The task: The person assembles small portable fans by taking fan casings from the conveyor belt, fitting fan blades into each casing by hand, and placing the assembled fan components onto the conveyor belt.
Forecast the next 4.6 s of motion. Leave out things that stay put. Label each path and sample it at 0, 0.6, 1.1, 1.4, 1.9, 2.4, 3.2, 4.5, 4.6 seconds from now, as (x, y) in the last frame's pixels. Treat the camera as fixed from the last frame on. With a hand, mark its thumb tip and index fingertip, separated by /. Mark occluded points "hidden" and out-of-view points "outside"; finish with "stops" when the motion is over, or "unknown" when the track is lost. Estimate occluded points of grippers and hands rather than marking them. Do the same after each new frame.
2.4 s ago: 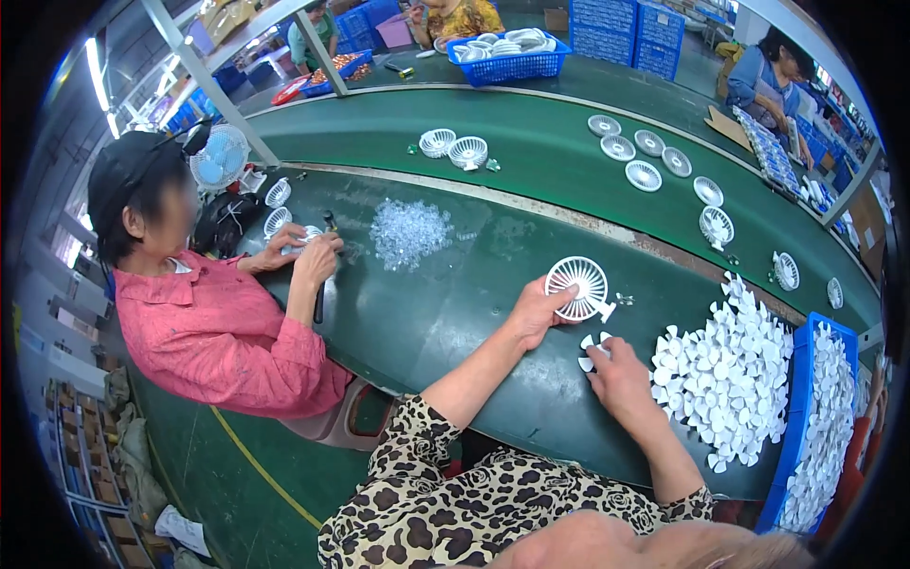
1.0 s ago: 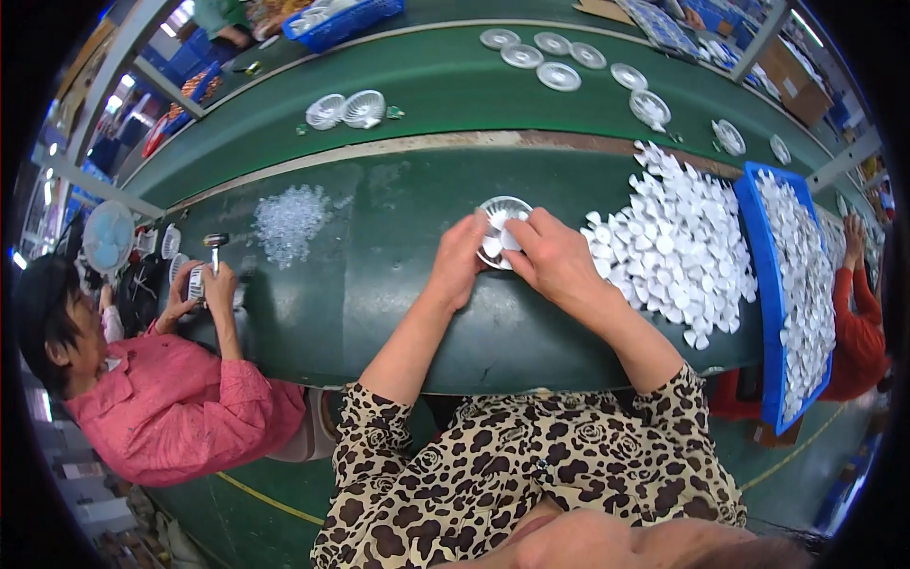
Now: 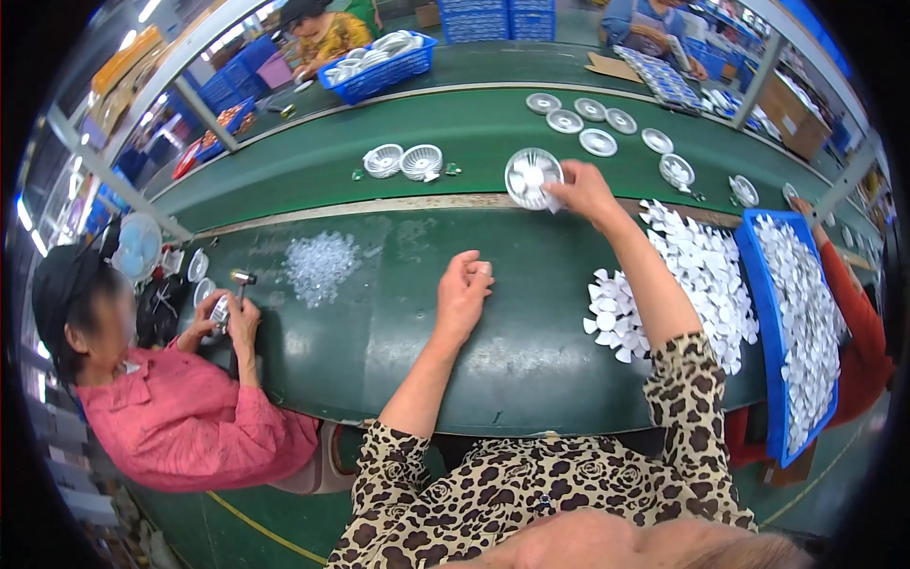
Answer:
white round fan casing: (533, 178) (716, 170) stops
white round fan casing: (421, 162) (421, 162) (421, 162) (448, 264) (455, 310) (489, 282) (500, 273) (536, 245) (547, 226)
white round fan casing: (384, 159) (384, 159) (442, 155) (480, 209) (455, 222) stops
white plastic fan blade: (533, 178) (563, 140) stops
white plastic fan blade: hidden hidden hidden hidden (615, 285) (597, 288) (539, 361) (537, 246) (547, 226)
left hand: (486, 267)/(480, 255) (477, 208)/(469, 190) (422, 162)/(424, 155) (440, 240)/(445, 226) (441, 289)/(435, 287) (476, 265)/(484, 261) (498, 273)/(501, 265) (494, 265)/(480, 248) (484, 260)/(464, 237)
right hand: (546, 190)/(557, 186) (520, 351)/(518, 345) (516, 355)/(514, 346) (518, 350)/(515, 342) (581, 302)/(586, 283) (585, 276)/(580, 266) (549, 371)/(545, 352) (536, 266)/(547, 261) (545, 243)/(551, 240)

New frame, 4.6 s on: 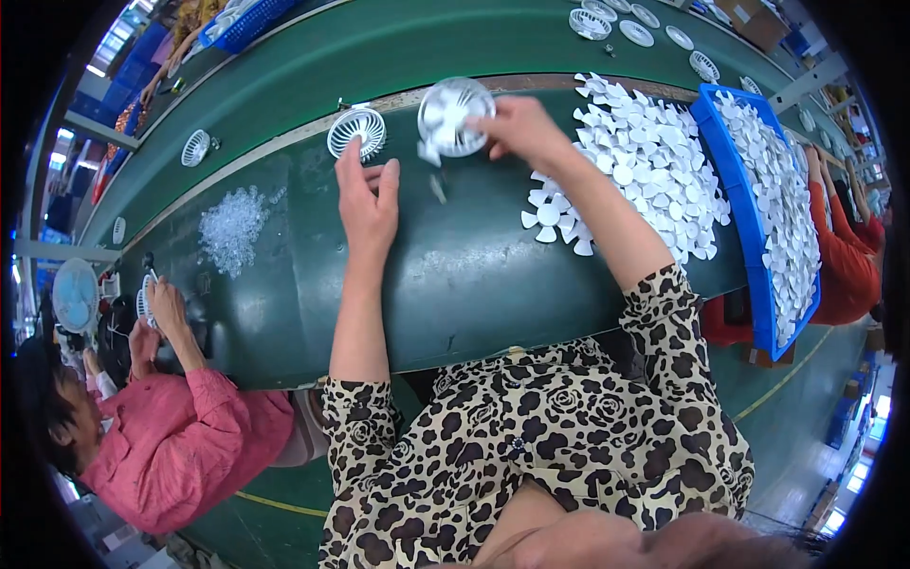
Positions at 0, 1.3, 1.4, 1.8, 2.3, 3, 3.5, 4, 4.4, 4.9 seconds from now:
white round fan casing: (456, 117) (500, 24) stops
white round fan casing: (357, 135) (416, 180) (405, 186) (466, 198) (454, 204) (595, 38) stops
white round fan casing: (196, 148) (196, 148) (196, 148) (196, 148) (196, 148) (196, 148) (196, 148) (196, 148) (196, 148) (290, 89)
white plastic fan blade: (455, 117) (500, 22) stops
white plastic fan blade: hidden (454, 254) (458, 244) (493, 196) (452, 202) (595, 37) stops
white plastic fan blade: hidden hidden hidden hidden hidden (546, 192) (546, 192) (454, 168) (439, 182) (446, 245)
left hand: (394, 172)/(367, 152) (396, 178)/(407, 176) (381, 183)/(397, 178) (422, 187)/(445, 190) (451, 206)/(443, 192) (408, 185)/(406, 174) (438, 207)/(433, 195) (441, 202)/(435, 190) (430, 188)/(425, 177) (318, 111)/(315, 101)
right hand: (461, 137)/(470, 132) (477, 264)/(472, 235) (456, 271)/(448, 240) (455, 223)/(455, 199) (476, 212)/(473, 172) (522, 93)/(532, 79) (551, 100)/(547, 93) (510, 137)/(508, 116) (451, 208)/(442, 192) (466, 271)/(441, 257)

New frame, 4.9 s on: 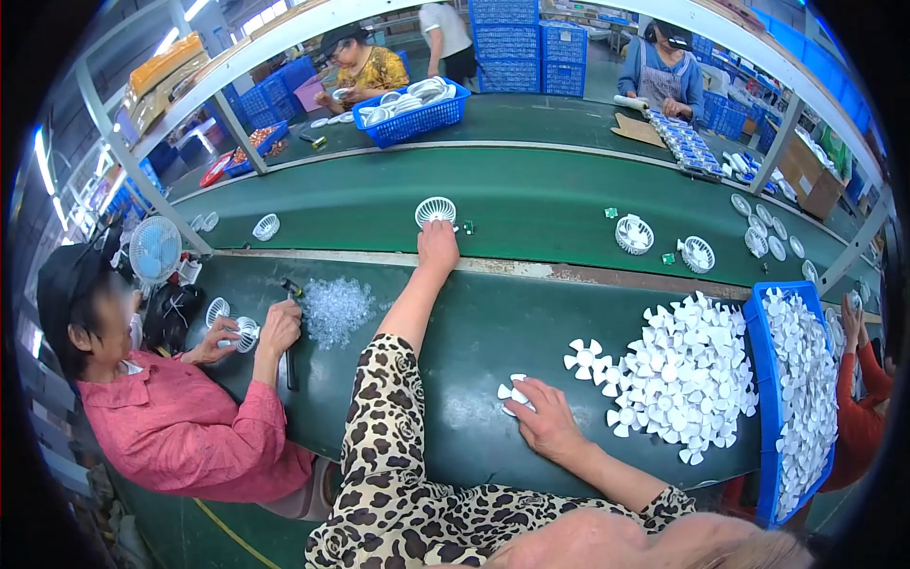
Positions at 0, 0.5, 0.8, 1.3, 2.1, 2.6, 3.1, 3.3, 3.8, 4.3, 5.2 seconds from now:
white round fan casing: (435, 213) (524, 328) (512, 333) (531, 342) (542, 361) (520, 355) (512, 366) (509, 336) (678, 242) stops
white plastic fan blade: (518, 394) (520, 389) (500, 395) (523, 407) (537, 362) (511, 351) (506, 361) (505, 332) (677, 240) stops
white plastic fan blade: (586, 358) (586, 358) (586, 358) (586, 358) (586, 358) (586, 358) (586, 358) (584, 358) (579, 358) (542, 374) (548, 376)
left hand: (448, 239)/(448, 229) (501, 333)/(505, 329) (486, 320)/(479, 308) (514, 324)/(523, 326) (527, 343)/(540, 348) (517, 349)/(517, 339) (522, 364)/(523, 347) (510, 343)/(507, 321) (527, 357)/(528, 349) (536, 370)/(537, 356) (529, 366)/(533, 359)
right hand: (527, 421)/(512, 403) (526, 415)/(515, 400) (501, 426)/(497, 409) (529, 426)/(531, 412) (540, 379)/(548, 363) (533, 369)/(549, 338) (525, 380)/(544, 360) (532, 344)/(549, 335) (576, 371)/(577, 356) (551, 365)/(548, 357) (531, 385)/(541, 367)

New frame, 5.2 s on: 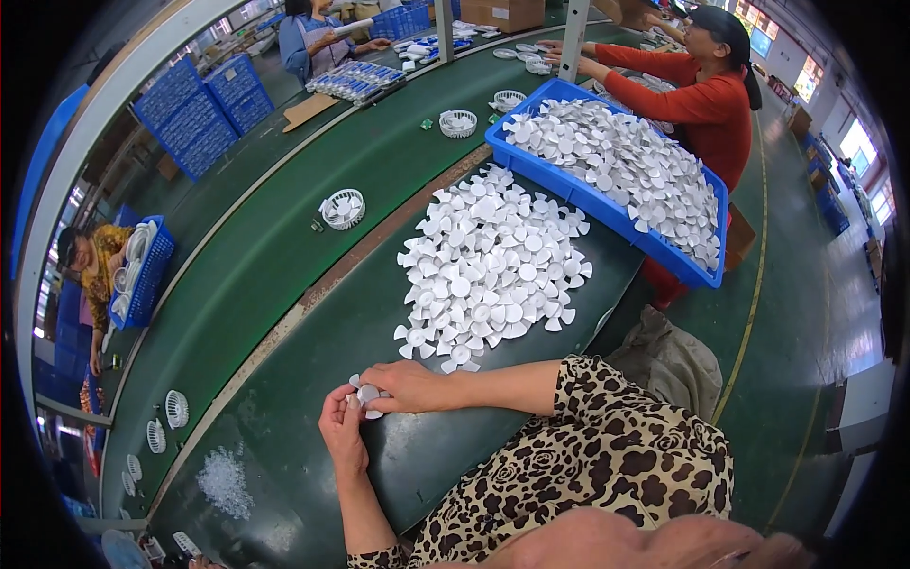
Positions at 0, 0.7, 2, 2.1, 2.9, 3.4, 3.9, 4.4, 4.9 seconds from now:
white round fan casing: (176, 408) (176, 408) (329, 412) (342, 395) (352, 399) (338, 404) (346, 406) (339, 417) (261, 343)
white plastic fan blade: (367, 395) (356, 405) (356, 401) (354, 394) (356, 399) (340, 402) (348, 402) (341, 414) (264, 340)
left hand: (352, 399)/(352, 388) (218, 371)/(196, 368) (311, 403)/(309, 402) (328, 390)/(327, 384) (357, 397)/(352, 385) (346, 396)/(338, 386) (354, 399)/(341, 382) (355, 398)/(346, 386) (332, 387)/(326, 379)
right hand: (370, 408)/(364, 387) (383, 399)/(376, 382) (359, 410)/(349, 383) (361, 403)/(350, 377) (377, 408)/(364, 394) (371, 397)/(360, 380) (370, 406)/(365, 378) (367, 402)/(372, 382) (331, 310)/(332, 276)

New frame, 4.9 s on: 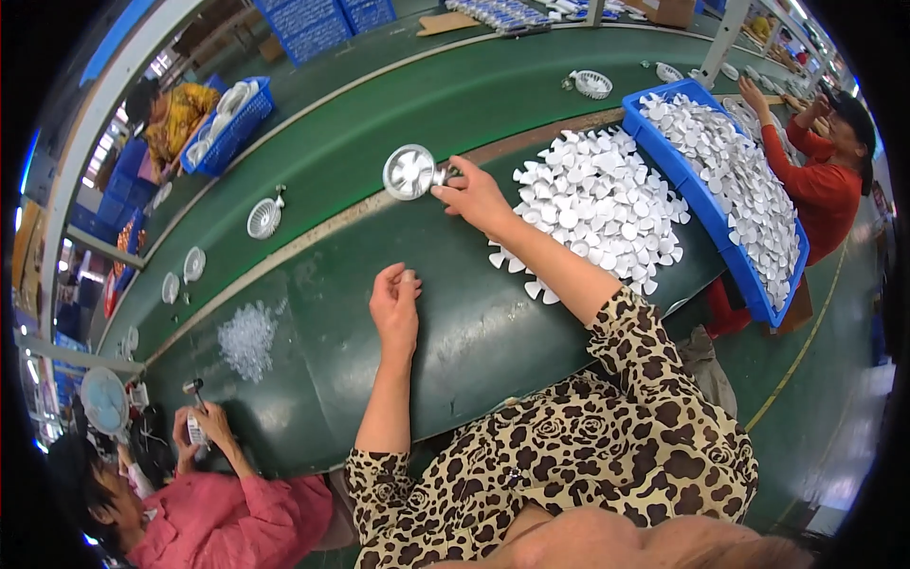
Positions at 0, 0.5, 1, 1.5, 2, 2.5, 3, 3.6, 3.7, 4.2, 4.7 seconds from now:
white round fan casing: (409, 172) (478, 104) stops
white round fan casing: (263, 218) (263, 218) (263, 218) (263, 218) (263, 218) (263, 218) (330, 189) (376, 276) (378, 280) (387, 280) (402, 284)
white plastic fan blade: (409, 172) (478, 103) stops
white plastic fan blade: (508, 253) (503, 253) (460, 270) (449, 277) (439, 284) (430, 285) (420, 287) (423, 303) (427, 311) (458, 326) (394, 288)
left hand: (409, 275)/(404, 267) (444, 291)/(446, 280) (479, 487)/(533, 498) (399, 492)/(415, 503) (343, 493)/(355, 501) (421, 232)/(422, 214) (350, 201)/(349, 192) (369, 255)/(371, 245) (372, 260)/(372, 252) (382, 262)/(395, 258) (400, 271)/(422, 269)
right hand: (436, 201)/(445, 172) (509, 272)/(494, 256) (464, 267)/(460, 262) (486, 122)/(482, 116) (462, 276)/(455, 269) (444, 313)/(436, 301) (444, 313)/(433, 304) (448, 302)/(435, 284) (453, 305)/(442, 286) (495, 325)/(480, 309) (439, 295)/(430, 272)

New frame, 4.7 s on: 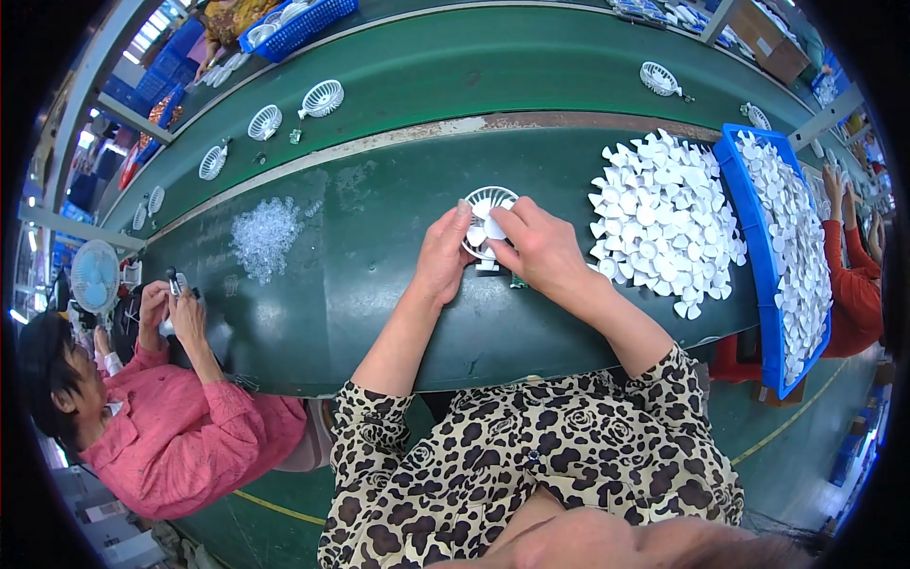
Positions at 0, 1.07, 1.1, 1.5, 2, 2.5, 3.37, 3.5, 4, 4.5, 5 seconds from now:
white round fan casing: (491, 222) (524, 97) (643, 64) stops
white round fan casing: (323, 98) (323, 98) (323, 98) (323, 98) (323, 98) (323, 98) (323, 98) (323, 98) (442, 75) (474, 185) (508, 233)
white plastic fan blade: (488, 225) (525, 96) (643, 63) stops
white plastic fan blade: hidden hidden hidden hidden (596, 181) (521, 241) (524, 248) (534, 252) (540, 249) (534, 250) (502, 231)
left hand: (464, 205)/(485, 211) (459, 209)/(452, 194) (463, 210)/(458, 196) (491, 228)/(487, 216) (496, 228)/(492, 216) (489, 223)/(485, 212) (478, 180)/(469, 162) (453, 127)/(438, 108) (416, 81)/(413, 79) (448, 182)/(459, 182) (478, 213)/(497, 217)
right hand: (498, 244)/(498, 217) (533, 146)/(535, 145) (547, 142)/(551, 136) (600, 210)/(599, 188) (610, 178)/(602, 163) (516, 271)/(512, 251) (529, 264)/(528, 239) (534, 270)/(533, 245) (540, 271)/(543, 244) (536, 269)/(545, 245) (513, 252)/(515, 226)

